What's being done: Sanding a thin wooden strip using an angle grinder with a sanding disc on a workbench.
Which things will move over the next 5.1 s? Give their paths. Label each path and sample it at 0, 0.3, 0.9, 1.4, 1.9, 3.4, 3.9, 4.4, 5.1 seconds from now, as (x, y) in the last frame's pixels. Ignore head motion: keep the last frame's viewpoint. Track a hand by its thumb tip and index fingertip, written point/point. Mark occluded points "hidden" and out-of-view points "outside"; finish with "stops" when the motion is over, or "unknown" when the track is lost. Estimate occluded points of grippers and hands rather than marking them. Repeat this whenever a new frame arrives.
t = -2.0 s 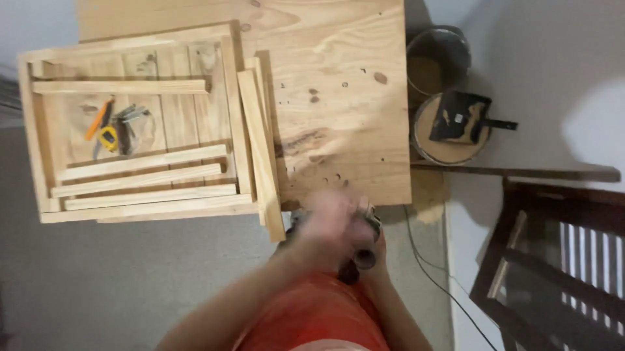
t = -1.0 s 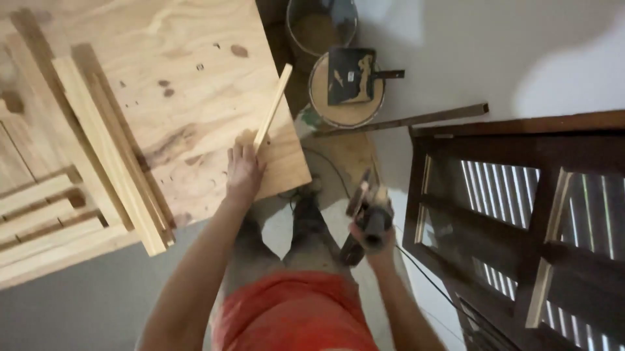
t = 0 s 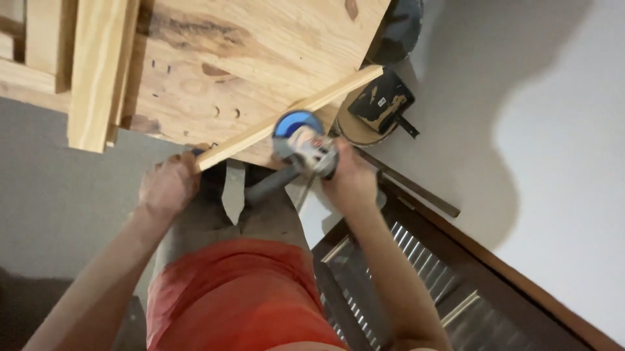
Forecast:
angle grinder with blue sanding disc: (309, 148) (382, 109) (377, 109) (336, 134) (402, 95) (361, 113) (266, 174) (448, 92) (390, 195)
thin wooden strip: (285, 115) (285, 117) (282, 119) (282, 125) (279, 122) (282, 122) (283, 122) (289, 116) (290, 93)
left hand: (196, 177)/(186, 172) (196, 174)/(186, 174) (193, 175)/(186, 178) (194, 177)/(188, 181) (197, 176)/(189, 180) (195, 181)/(192, 182) (196, 183)/(194, 184) (220, 186)/(206, 184) (283, 82)/(301, 74)
right hand: (323, 174)/(333, 146) (373, 144)/(397, 113) (384, 145)/(401, 108) (346, 157)/(361, 126) (406, 127)/(426, 91) (371, 148)/(384, 113) (298, 187)/(300, 156) (426, 123)/(475, 92) (376, 207)/(396, 194)

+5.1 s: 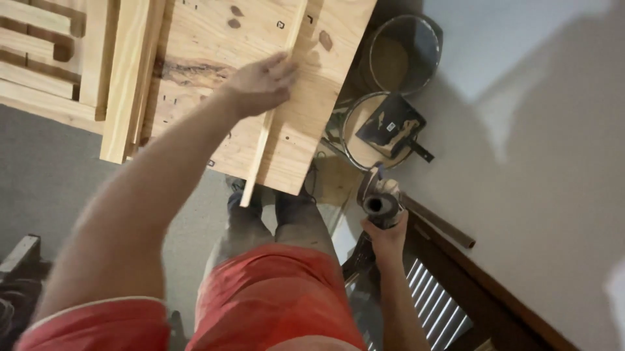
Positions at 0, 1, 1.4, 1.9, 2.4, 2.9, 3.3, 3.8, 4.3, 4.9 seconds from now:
angle grinder with blue sanding disc: (379, 207) (286, 153) (317, 115) (344, 86) (343, 78) (346, 90) (292, 152) (322, 96) (302, 111) (364, 138)
thin wooden strip: (270, 109) (282, 124) (282, 129) (286, 130) (282, 127) (285, 130) (285, 128) (273, 129) (273, 128) (278, 123)
left hand: (257, 98)/(276, 92) (226, 197)/(219, 193) (225, 198)/(221, 197) (230, 200)/(224, 199) (222, 201)/(223, 205) (225, 201)/(226, 199) (234, 199)/(228, 202) (231, 200)/(225, 205) (231, 205)/(228, 208) (236, 200)/(232, 196)
right hand: (363, 218)/(387, 206) (309, 176)/(297, 135) (335, 141)/(329, 101) (357, 118)/(354, 74) (358, 108)/(358, 62) (358, 121)/(362, 77) (309, 171)/(303, 145) (329, 129)/(341, 90) (313, 137)/(316, 102) (353, 150)/(394, 123)

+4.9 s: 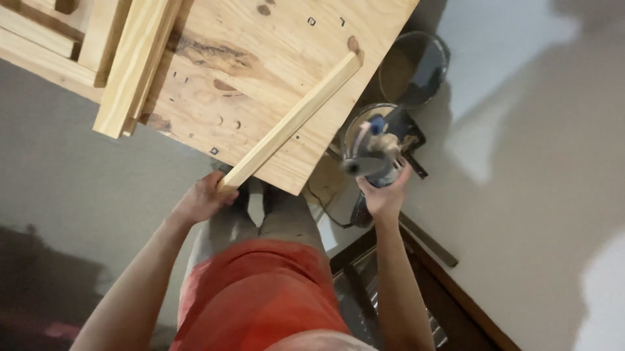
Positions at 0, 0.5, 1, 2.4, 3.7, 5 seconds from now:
angle grinder with blue sanding disc: (375, 154) (344, 118) (399, 205) (326, 201) (374, 137) (424, 78)
thin wooden strip: (291, 122) (273, 137) (220, 105) (355, 110) (372, 88) (369, 86)
left hand: (235, 194)/(229, 188) (217, 210)/(213, 200) (152, 38)/(155, 55) (335, 128)/(363, 100) (339, 125)/(361, 97) (342, 109)/(355, 102)
right hand: (363, 164)/(407, 146) (338, 148)/(367, 113) (373, 220)/(413, 213) (336, 205)/(334, 199) (366, 160)/(394, 137) (406, 76)/(434, 56)

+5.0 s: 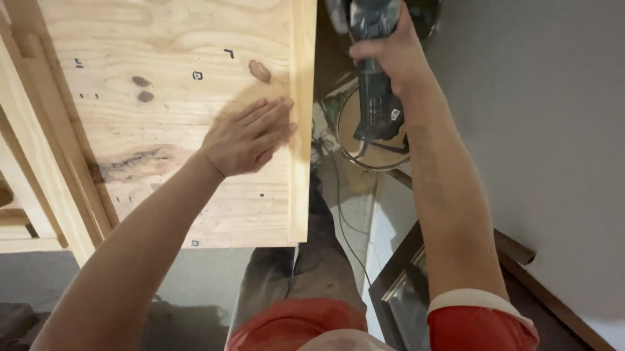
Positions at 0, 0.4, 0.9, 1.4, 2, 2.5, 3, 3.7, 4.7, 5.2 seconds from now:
angle grinder with blue sanding disc: (374, 44) (397, 147) (395, 238) (379, 254) (340, 252) (336, 259) (338, 200) (349, 37) (341, 275) (340, 212)
thin wooden strip: (302, 102) (299, 111) (269, 146) (286, 147) (295, 156) (302, 163) (301, 134) (300, 111) (304, 127) (305, 134)
left hand: (285, 147)/(295, 130) (314, 136)/(297, 117) (289, 161)/(283, 153) (277, 176)/(279, 169) unknown
right hand: (348, 57)/(374, 6) (363, 181)/(392, 147) (371, 253)/(397, 225) (361, 268)/(376, 243) (328, 269)/(348, 234) (324, 270)/(336, 236) (339, 216)/(351, 182) (348, 79)/(377, 27) (334, 299)/(362, 269) (336, 241)/(363, 207)

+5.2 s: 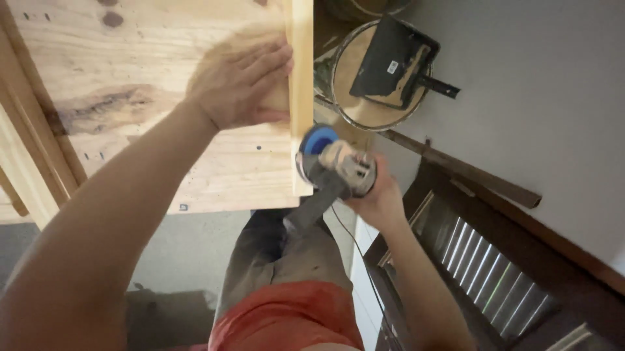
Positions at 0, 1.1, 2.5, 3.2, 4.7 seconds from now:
angle grinder with blue sanding disc: (340, 166) (415, 123) (249, 218) (232, 114) (259, 54)
thin wooden strip: (303, 73) (294, 50) (232, 122) (236, 144) (243, 139)
left hand: (289, 120)/(293, 63) (313, 58)/(281, 23) (222, 232)/(216, 226) (215, 238)/(212, 239) (222, 244)/(219, 249)
right hand: (337, 196)/(364, 159) (382, 143)/(406, 118) (280, 227)/(263, 195) (272, 143)/(241, 99) (302, 98)/(270, 34)

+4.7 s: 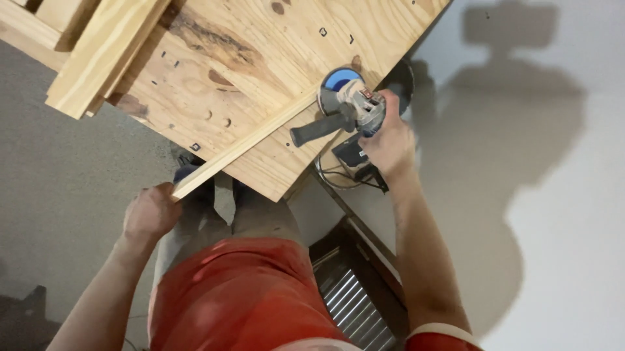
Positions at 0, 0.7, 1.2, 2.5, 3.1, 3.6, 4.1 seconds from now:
angle grinder with blue sanding disc: (355, 103) (300, 143) (276, 157) (376, 209) (307, 167) (314, 110) (302, 116)
thin wooden strip: (262, 132) (263, 131) (261, 133) (293, 89) (274, 107) (265, 114) (263, 121)
left hand: (182, 201)/(172, 204) (190, 197)/(181, 198) (185, 200)/(179, 198) (291, 73)/(292, 66) (219, 180)/(208, 169) (213, 192)/(205, 194) (212, 196)/(208, 199)
right hand: (358, 141)/(371, 101) (307, 173)/(305, 145) (295, 180)/(294, 155) (352, 227)/(377, 213) (315, 196)/(335, 156) (329, 146)/(336, 101) (324, 146)/(323, 105)

